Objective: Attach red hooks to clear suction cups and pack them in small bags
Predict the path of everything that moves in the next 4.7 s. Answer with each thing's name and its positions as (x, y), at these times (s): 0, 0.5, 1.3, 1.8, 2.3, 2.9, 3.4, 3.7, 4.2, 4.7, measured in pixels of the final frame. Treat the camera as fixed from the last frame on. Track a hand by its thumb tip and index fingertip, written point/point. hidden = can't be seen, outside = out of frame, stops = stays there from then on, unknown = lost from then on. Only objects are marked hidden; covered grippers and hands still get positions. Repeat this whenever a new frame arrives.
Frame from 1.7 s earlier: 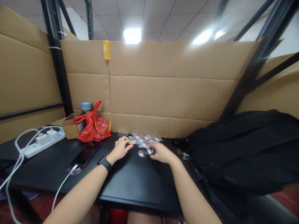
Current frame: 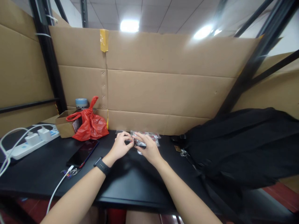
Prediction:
clear suction cup: (139, 143) (138, 142) (139, 145) (137, 145) (136, 149) (132, 147) (134, 145) (135, 144) (140, 143) (141, 143)
clear suction cup: (140, 152) (140, 152) (140, 152) (140, 152) (140, 152) (140, 152) (141, 145) (142, 144) stops
small red hook: (134, 142) (133, 142) (137, 145) (137, 146) (137, 148) (130, 145) (133, 143) stops
left hand: (134, 142)/(134, 144) (134, 142)/(134, 143) (135, 144)/(135, 145) (137, 148)/(136, 144) (137, 150)/(136, 150) (131, 146)/(131, 148) (133, 145)/(133, 146) (135, 143)/(134, 145) (128, 139)/(128, 141) (119, 140)/(119, 135)
right hand: (137, 146)/(134, 134) (141, 138)/(139, 139) (136, 143)/(137, 147) (137, 144)/(139, 148) (138, 144)/(138, 148) (141, 149)/(140, 149) (136, 145)/(137, 146) (136, 144)/(137, 141) (135, 149)/(135, 140) (135, 149)/(136, 140)

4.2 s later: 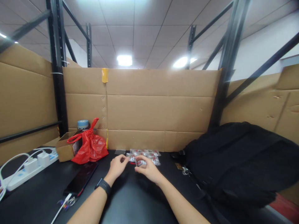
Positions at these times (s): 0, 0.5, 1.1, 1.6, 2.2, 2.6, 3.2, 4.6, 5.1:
clear suction cup: (140, 163) (141, 163) (141, 163) (139, 167) (140, 168) (142, 169) (139, 171) (133, 169) (132, 169)
clear suction cup: (142, 164) (143, 163) (143, 164) (141, 167) (142, 168) (143, 169) (140, 171) (134, 170) (133, 170)
small clear plastic bag: (120, 152) (120, 152) (119, 162) (123, 164) (130, 169) (131, 168) (131, 170) stops
left hand: (128, 159)/(128, 161) (119, 160)/(119, 155) (121, 170)/(119, 165) (124, 177)/(126, 170) (128, 184)/(133, 180) (129, 188)/(136, 179) (128, 187)/(136, 182) (125, 183)/(132, 184) (127, 176)/(129, 170)
right hand: (135, 169)/(135, 159) (135, 169)/(136, 160) (138, 170)/(136, 160) (139, 174)/(135, 163) (137, 178)/(135, 166) (139, 180)/(137, 169) (137, 183)/(137, 171) (133, 171)/(134, 167) (137, 174)/(134, 170)

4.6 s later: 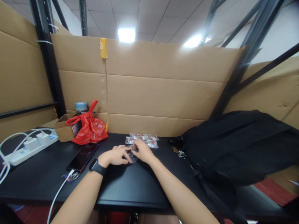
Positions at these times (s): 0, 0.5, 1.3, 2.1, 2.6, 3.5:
small clear plastic bag: (132, 154) (131, 153) (136, 150) (136, 145) (132, 147) (132, 147)
left hand: (125, 163)/(131, 164) (126, 157)/(128, 152) (132, 149)/(132, 149) (126, 143)/(123, 143) (116, 174)/(116, 162) (101, 219)/(121, 180)
right hand: (132, 153)/(133, 149) (136, 155)/(133, 152) (134, 154)/(133, 149) (145, 148)/(144, 146) (157, 165)/(154, 161) (155, 210)/(149, 180)

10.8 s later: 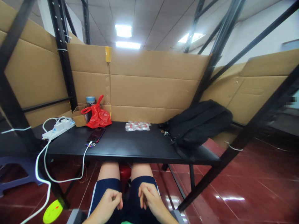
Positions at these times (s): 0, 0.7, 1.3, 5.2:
left hand: (125, 191)/(121, 211) (124, 191)/(124, 190) (125, 192)/(126, 204) (130, 196)/(131, 207)
right hand: (141, 182)/(139, 196) (136, 187)/(136, 201) (133, 192)/(134, 205) (142, 184)/(143, 195)

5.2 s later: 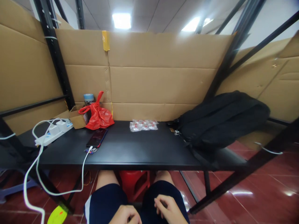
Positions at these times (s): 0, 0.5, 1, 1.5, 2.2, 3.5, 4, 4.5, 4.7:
small clear plastic bag: (136, 128) (136, 128) (136, 128) (136, 128) (136, 128) (134, 132) (141, 126) (144, 126) (144, 124)
left hand: (140, 215)/outside (137, 203)/(138, 221) (134, 212)/outside (136, 208)/outside (147, 202)/(151, 202) (129, 131)/(129, 128) (131, 132)/(131, 130) (138, 135)/(137, 136) (139, 134)/(137, 135)
right hand: (154, 197)/(155, 209) (148, 201)/(152, 213) (144, 211)/(148, 222) (147, 211)/(149, 223) (152, 202)/(152, 208) (135, 137)/(132, 129) (143, 123)/(143, 124) (146, 119)/(147, 120) (148, 118)/(149, 119)

